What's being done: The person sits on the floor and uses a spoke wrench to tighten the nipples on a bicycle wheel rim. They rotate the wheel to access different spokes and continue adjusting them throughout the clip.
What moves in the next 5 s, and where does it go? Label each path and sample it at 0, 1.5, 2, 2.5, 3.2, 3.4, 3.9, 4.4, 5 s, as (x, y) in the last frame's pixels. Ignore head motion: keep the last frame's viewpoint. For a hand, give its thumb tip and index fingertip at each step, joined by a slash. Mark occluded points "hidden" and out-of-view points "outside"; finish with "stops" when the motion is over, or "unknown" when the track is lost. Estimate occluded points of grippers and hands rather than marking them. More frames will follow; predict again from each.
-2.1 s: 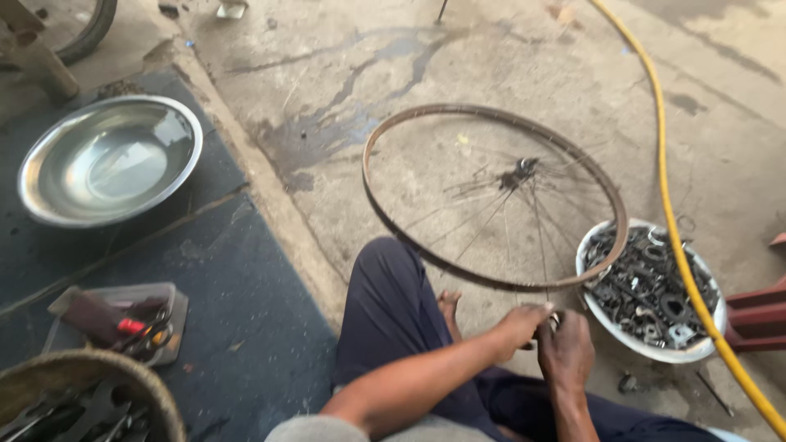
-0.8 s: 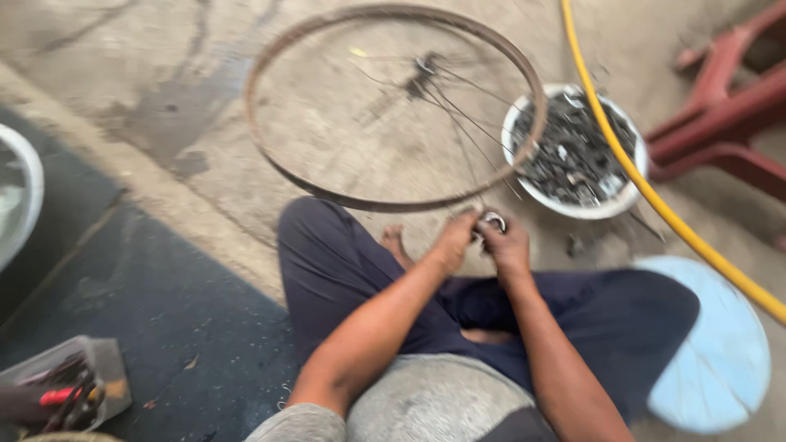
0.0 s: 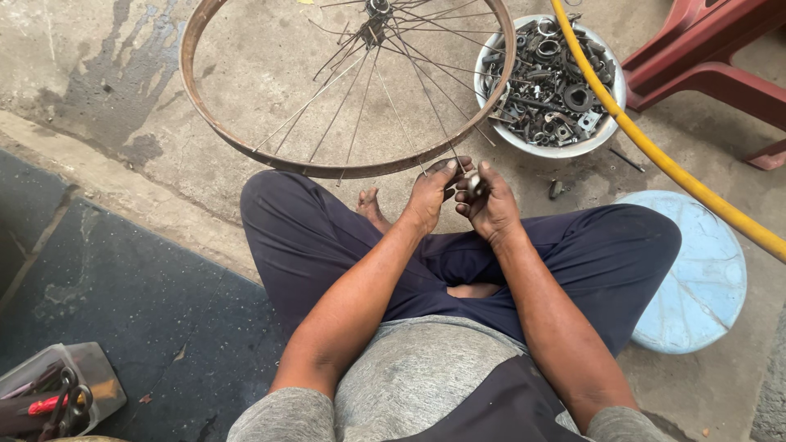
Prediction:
rusty spoked bicycle wheel: (349, 64) (355, 70) (353, 69) (354, 71) stops
left hand: (453, 163)/(468, 161) (451, 167)/(455, 161) (463, 177)/(469, 180) (448, 170)/(453, 190) (453, 168)/(459, 174) stops
right hand: (485, 166)/(470, 176) (479, 174)/(474, 167) (478, 173)/(474, 160) (465, 180)/(461, 178) (475, 169)/(467, 165) (478, 168)/(470, 167) (475, 173)/(474, 163) (474, 180)/(474, 176) (476, 176)/(471, 173)

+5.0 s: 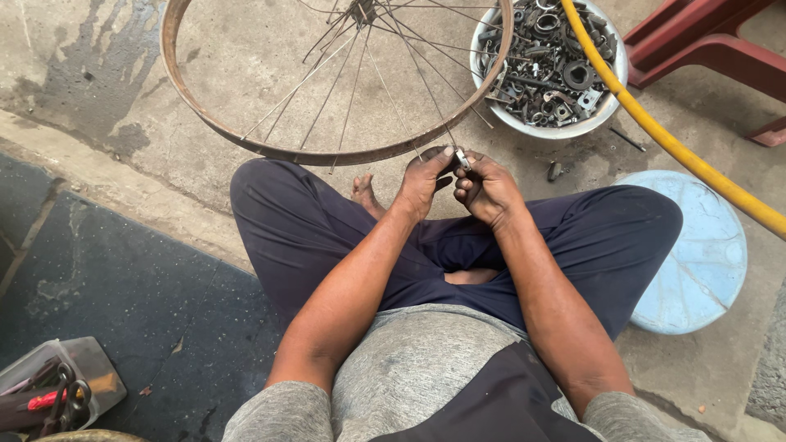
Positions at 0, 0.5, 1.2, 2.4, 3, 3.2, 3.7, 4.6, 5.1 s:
right hand: (470, 157)/(465, 154) (468, 162)/(470, 154) (473, 155)/(471, 158) (476, 147)/(471, 151) (470, 156)/(458, 148) (467, 160)/(458, 150) (471, 166)/(468, 168) (470, 164)/(471, 169) (470, 164)/(479, 164)

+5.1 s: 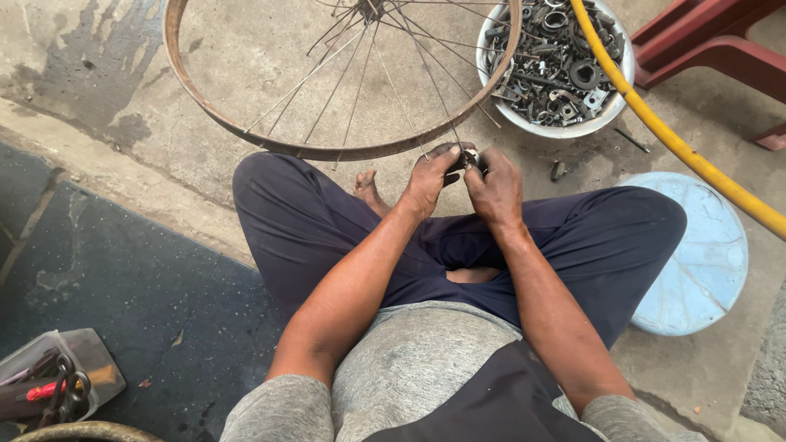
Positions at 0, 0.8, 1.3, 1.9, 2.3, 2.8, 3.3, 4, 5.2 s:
rusty spoked bicycle wheel: (343, 49) (336, 48) (333, 45) (318, 34) (316, 36) (321, 46) (313, 53) (302, 5) outside
round metal spoke wrench: (470, 158) (464, 158) (466, 158) (462, 157) (462, 153) (471, 156) (458, 170) (461, 142) (466, 147)
left hand: (456, 150)/(471, 149) (453, 149)/(463, 154) (452, 149)/(465, 148) (442, 148)/(451, 145) (420, 133)/(437, 136) (421, 125)/(437, 126) (413, 135)/(429, 137) (421, 117)/(434, 127) (380, 105)/(398, 112)
right hand: (470, 164)/(479, 165) (476, 151)/(473, 160) (454, 162)/(472, 164) (454, 155)/(454, 161) (460, 150)/(458, 161) (474, 156)/(468, 162) (460, 167)/(458, 171) (469, 137)/(462, 140) (465, 145)/(458, 150)

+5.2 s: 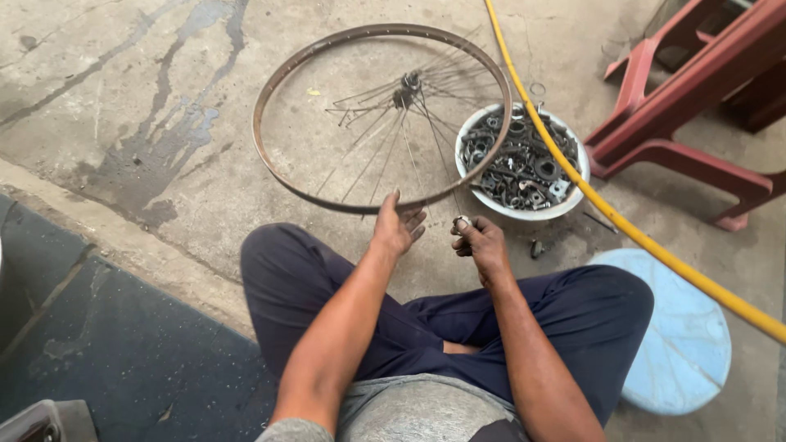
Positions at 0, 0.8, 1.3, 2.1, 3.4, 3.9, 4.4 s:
rusty spoked bicycle wheel: (383, 119) (374, 99) (384, 103) (396, 95) (388, 114) stops
round metal spoke wrench: (463, 225) (454, 243) (462, 216) (473, 213) (456, 212) stops
left hand: (396, 194)/(409, 201) (386, 178)/(391, 183) (441, 200)/(444, 208) (454, 179)/(460, 183) (439, 176)/(452, 190) (443, 180)/(456, 198) (442, 181)/(459, 198)
right hand: (462, 223)/(457, 228) (453, 241)/(457, 233) (467, 214)/(467, 208) (472, 205)/(473, 202) (460, 213)/(457, 206) stops

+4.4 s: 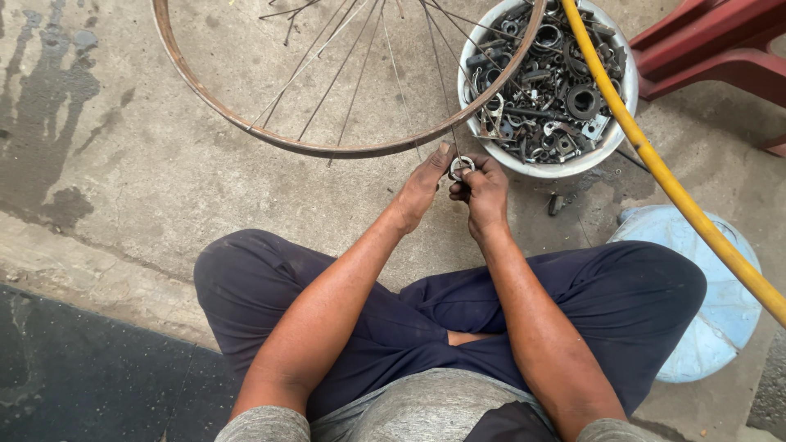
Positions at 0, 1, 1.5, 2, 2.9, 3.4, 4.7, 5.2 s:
left hand: (441, 148)/(460, 149) (445, 155)/(461, 148) (448, 148)/(466, 164) (441, 152)/(455, 145) (449, 153)/(457, 139) (445, 149)/(462, 142) (449, 155)/(461, 146) (444, 148)/(452, 139)
right hand: (467, 169)/(464, 158) (468, 171)/(476, 162) (493, 156)/(452, 183) (457, 172)/(466, 177) (456, 167)/(464, 177) (482, 156)/(450, 182) (474, 157)/(450, 178) (451, 180)/(464, 181)

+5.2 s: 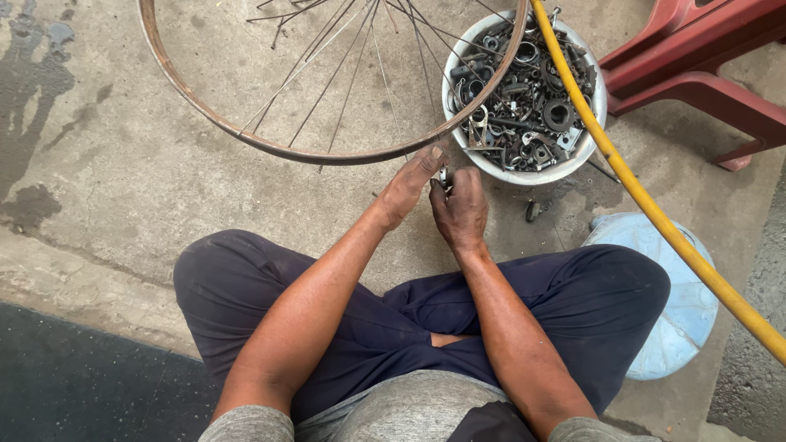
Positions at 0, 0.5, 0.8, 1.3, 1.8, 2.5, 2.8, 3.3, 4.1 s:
round metal spoke wrench: (443, 178) (446, 176) (446, 176) (444, 174) (440, 175) (452, 187) (456, 194) (453, 193) (492, 186)
right hand: (437, 185)/(450, 187) (440, 173)/(448, 190) (446, 172)/(447, 184) (441, 174)/(444, 186) (432, 181)/(438, 182) (460, 172)/(453, 170) (455, 164)/(448, 173) (456, 162)/(445, 173) (521, 155)/(508, 156)

